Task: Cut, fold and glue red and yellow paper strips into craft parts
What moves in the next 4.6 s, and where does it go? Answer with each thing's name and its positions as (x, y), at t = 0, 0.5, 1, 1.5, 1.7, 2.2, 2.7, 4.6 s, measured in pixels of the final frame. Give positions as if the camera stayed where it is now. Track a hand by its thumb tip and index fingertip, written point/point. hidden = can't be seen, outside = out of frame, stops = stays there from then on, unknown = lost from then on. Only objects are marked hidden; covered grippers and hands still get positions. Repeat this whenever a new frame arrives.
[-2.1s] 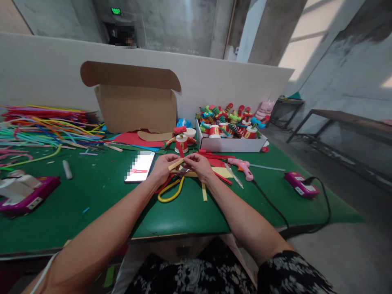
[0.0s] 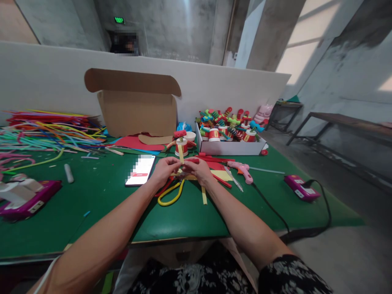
red and yellow interfolded paper strips: (183, 159) (182, 160) (182, 159) (176, 154) (177, 155) (181, 157) (181, 159) (195, 151)
left hand: (185, 162)/(182, 165) (184, 161)/(181, 165) (185, 162)/(181, 166) (181, 158)/(177, 161) (182, 159)/(179, 163) (185, 161)/(181, 164) (184, 162)/(182, 164) (184, 137)/(182, 143)
right hand: (183, 161)/(185, 162) (182, 162)/(184, 163) (182, 161)/(185, 163) (195, 152)/(197, 155) (191, 155)/(194, 158) (184, 162)/(186, 161) (184, 163)/(186, 163) (193, 153)/(196, 154)

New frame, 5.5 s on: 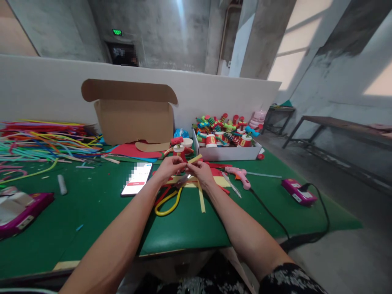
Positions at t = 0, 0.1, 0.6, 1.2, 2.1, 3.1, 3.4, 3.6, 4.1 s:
left hand: (189, 164)/(185, 165) (189, 162)/(184, 165) (190, 164)/(186, 164) (191, 165)/(186, 166) (190, 161)/(186, 163) (185, 159)/(180, 161) (189, 161)/(184, 163) (191, 162)/(186, 164) (182, 155)/(179, 157)
right hand: (187, 164)/(189, 164) (186, 164)/(188, 164) (187, 163)/(188, 164) (188, 164)/(189, 164) (187, 164)/(189, 163) (201, 156)/(202, 158) (187, 164)/(188, 164) (187, 164)/(188, 165) (185, 168)/(187, 169)

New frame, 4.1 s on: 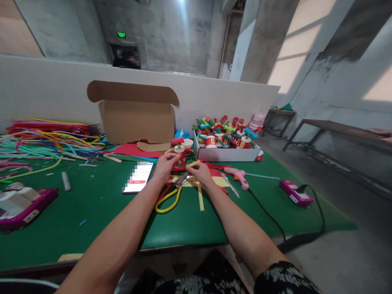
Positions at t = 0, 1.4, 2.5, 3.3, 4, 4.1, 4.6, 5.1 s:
red and yellow interfolded paper strips: (190, 164) (191, 165) (196, 159) (191, 163) stops
left hand: (182, 155)/(179, 157) (189, 163)/(183, 165) (181, 153)/(181, 157) (190, 161)/(185, 164) stops
right hand: (185, 167)/(186, 169) (185, 167)/(186, 168) (193, 160)/(194, 161) (187, 163)/(187, 163) (189, 162)/(190, 162) (188, 162)/(189, 163) (198, 154)/(195, 159) (191, 160)/(192, 161)

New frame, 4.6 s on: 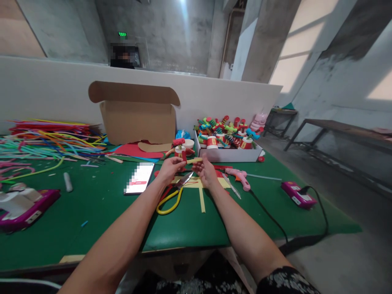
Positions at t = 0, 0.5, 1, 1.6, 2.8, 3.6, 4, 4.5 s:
red and yellow interfolded paper strips: (191, 161) (192, 163) (192, 162) (189, 166) (185, 167) (187, 160) (185, 162) (185, 163)
right hand: (199, 154)/(196, 160) (192, 161)/(194, 162) (190, 163)/(192, 164) (191, 163)/(191, 164) (189, 162)/(190, 163) (191, 161)/(193, 163) (188, 164)/(191, 165) (188, 165)/(191, 167)

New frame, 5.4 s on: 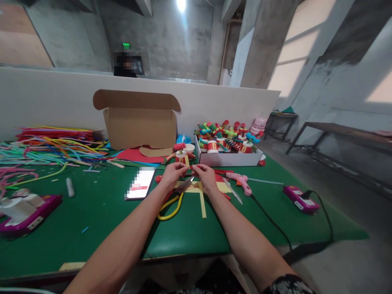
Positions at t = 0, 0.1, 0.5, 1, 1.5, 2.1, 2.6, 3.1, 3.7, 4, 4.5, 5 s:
right hand: (193, 165)/(195, 166) (201, 160)/(201, 163) (191, 168)/(192, 167) stops

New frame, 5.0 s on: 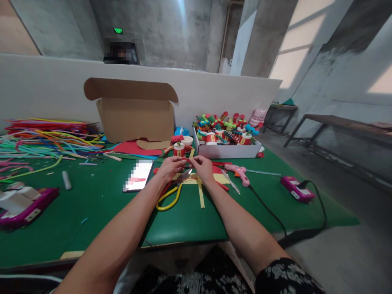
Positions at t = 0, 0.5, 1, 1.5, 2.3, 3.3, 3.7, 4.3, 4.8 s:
left hand: (188, 160)/(186, 159) (186, 155)/(185, 158) (190, 160)/(185, 162) (185, 152)/(185, 156) (191, 160)/(187, 161) stops

